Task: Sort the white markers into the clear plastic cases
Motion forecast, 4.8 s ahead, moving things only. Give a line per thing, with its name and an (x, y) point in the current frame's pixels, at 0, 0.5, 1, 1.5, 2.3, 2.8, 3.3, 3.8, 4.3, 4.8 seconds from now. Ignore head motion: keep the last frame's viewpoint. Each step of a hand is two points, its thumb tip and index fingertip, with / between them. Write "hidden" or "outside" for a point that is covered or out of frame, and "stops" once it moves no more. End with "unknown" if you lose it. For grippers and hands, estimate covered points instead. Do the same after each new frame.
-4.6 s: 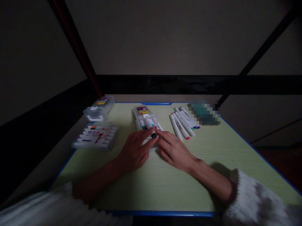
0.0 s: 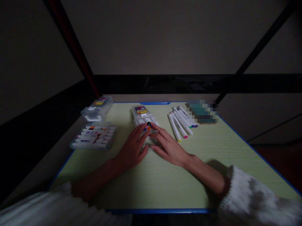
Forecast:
clear plastic case filled with markers: (143, 121) (143, 121) (143, 121) (143, 121) (144, 125) (145, 126) (145, 126) stops
left hand: (146, 144)/(153, 130) (146, 144)/(153, 130) (146, 144)/(152, 130) (149, 149)/(146, 151) (149, 152)/(144, 154) (150, 156)/(144, 154) (148, 152)/(143, 147) (146, 151)/(141, 144) (145, 149)/(142, 139) (145, 151)/(143, 140)
right hand: (151, 147)/(148, 138) (151, 147)/(148, 138) (151, 147)/(148, 138) (153, 148)/(156, 145) (155, 151)/(158, 150) (156, 150)/(160, 151) (157, 145)/(162, 148) (160, 145)/(160, 140) (159, 146)/(160, 137) (159, 148)/(159, 138)

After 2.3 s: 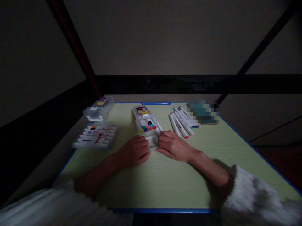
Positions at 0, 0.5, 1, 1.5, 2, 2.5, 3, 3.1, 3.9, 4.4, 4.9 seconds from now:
left hand: (150, 151)/(145, 154) (152, 155)/(145, 154) (149, 152)/(144, 147) (147, 150)/(142, 144) (146, 148)/(144, 139) (147, 150)/(145, 140) (147, 150)/(144, 140) (147, 150)/(143, 140) (144, 145)/(143, 130) (144, 142)/(144, 132) (144, 142)/(144, 133)
right hand: (156, 150)/(160, 150) (158, 150)/(162, 151) (159, 145)/(163, 148) (162, 145)/(162, 139) (160, 146)/(161, 137) (160, 147)/(161, 138) (160, 148)/(160, 138) (160, 148)/(161, 138) (159, 146)/(158, 128) (159, 142)/(157, 130) (159, 141)/(158, 131)

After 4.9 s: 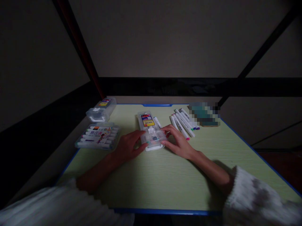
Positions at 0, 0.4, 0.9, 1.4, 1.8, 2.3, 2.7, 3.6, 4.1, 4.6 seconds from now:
left hand: (146, 143)/(146, 134) (147, 143)/(146, 134) (147, 143)/(149, 133) (147, 143)/(150, 133) (147, 143)/(151, 133) (147, 146)/(152, 135) (147, 146)/(152, 136) (147, 145)/(151, 136) (146, 145)/(150, 135) (145, 142)/(150, 133)
right hand: (161, 142)/(160, 132) (161, 143)/(160, 133) (162, 143)/(160, 133) (162, 143)/(160, 133) (163, 143)/(158, 130) (164, 144)/(156, 138) (164, 144)/(156, 139) (164, 144)/(156, 139) (163, 143)/(155, 137) (161, 143)/(155, 134)

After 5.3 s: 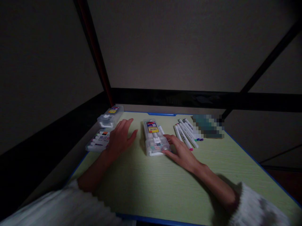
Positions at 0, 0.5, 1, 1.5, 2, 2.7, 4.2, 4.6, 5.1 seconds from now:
clear plastic case filled with markers: (155, 136) (155, 136) (156, 137) (156, 136) (155, 136) (151, 134) (151, 134) (150, 134) (145, 129)
empty clear plastic case: (111, 117) (111, 116) (112, 116) (112, 116) (116, 110) (135, 102) (189, 126) (191, 124) (190, 124)
left hand: (135, 130)/(133, 120) (113, 122)/(106, 113) (115, 123)/(109, 116) (117, 124)/(111, 115) (119, 122)/(113, 111) (134, 127)/(127, 112) (155, 151)/(153, 129) (153, 148)/(151, 137) (145, 139)/(145, 131)
right hand: (163, 151)/(162, 138) (163, 151)/(163, 138) (164, 151)/(163, 138) (164, 151)/(163, 138) (163, 150)/(162, 138) (163, 149)/(159, 133) (188, 134)/(184, 123) (188, 132)/(187, 123) (186, 133)/(188, 126)

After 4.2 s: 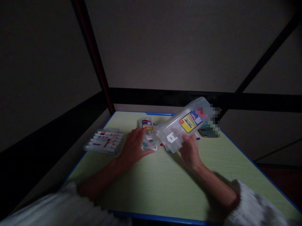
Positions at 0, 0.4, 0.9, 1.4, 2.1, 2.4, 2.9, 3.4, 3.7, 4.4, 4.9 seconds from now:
clear plastic case filled with markers: (148, 133) (148, 133) (143, 129) (137, 117) (120, 112) (118, 113) (116, 115) (114, 116) (114, 116) (112, 116) (112, 116)
left hand: (152, 150)/(150, 128) (150, 147)/(149, 136) (143, 138)/(142, 130) (135, 130)/(136, 123) (119, 122)/(119, 115) (117, 123)/(117, 117) (115, 123)/(114, 116) (115, 123)/(113, 115) (115, 123)/(113, 115) (116, 121)/(109, 114) (116, 121)/(106, 114)
right hand: (184, 133)/(181, 123) (184, 131)/(183, 123) (183, 132)/(184, 125) (182, 133)/(184, 125) (182, 133)/(183, 125) (181, 133)/(183, 124) (180, 133)/(181, 127) (179, 133)/(181, 127) (179, 133)/(181, 127) (177, 133)/(179, 126) (177, 134)/(179, 125)

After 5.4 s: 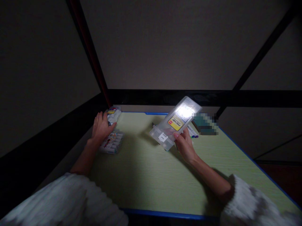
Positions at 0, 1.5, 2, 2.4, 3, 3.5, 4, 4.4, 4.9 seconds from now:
empty clear plastic case: (176, 122) (175, 123) (175, 123) (171, 125) (161, 131) stops
left hand: (115, 122)/(106, 113) (114, 124)/(111, 115) (125, 119)/(118, 108) (152, 145)/(153, 130) (153, 154)/(155, 140) (153, 151)/(153, 142) (154, 149)/(153, 141) stops
right hand: (173, 133)/(176, 125) (173, 134)/(175, 126) (173, 134)/(175, 126) (174, 134)/(171, 125) (166, 139)/(167, 126) (161, 152)/(161, 142) (159, 149)/(160, 146) stops

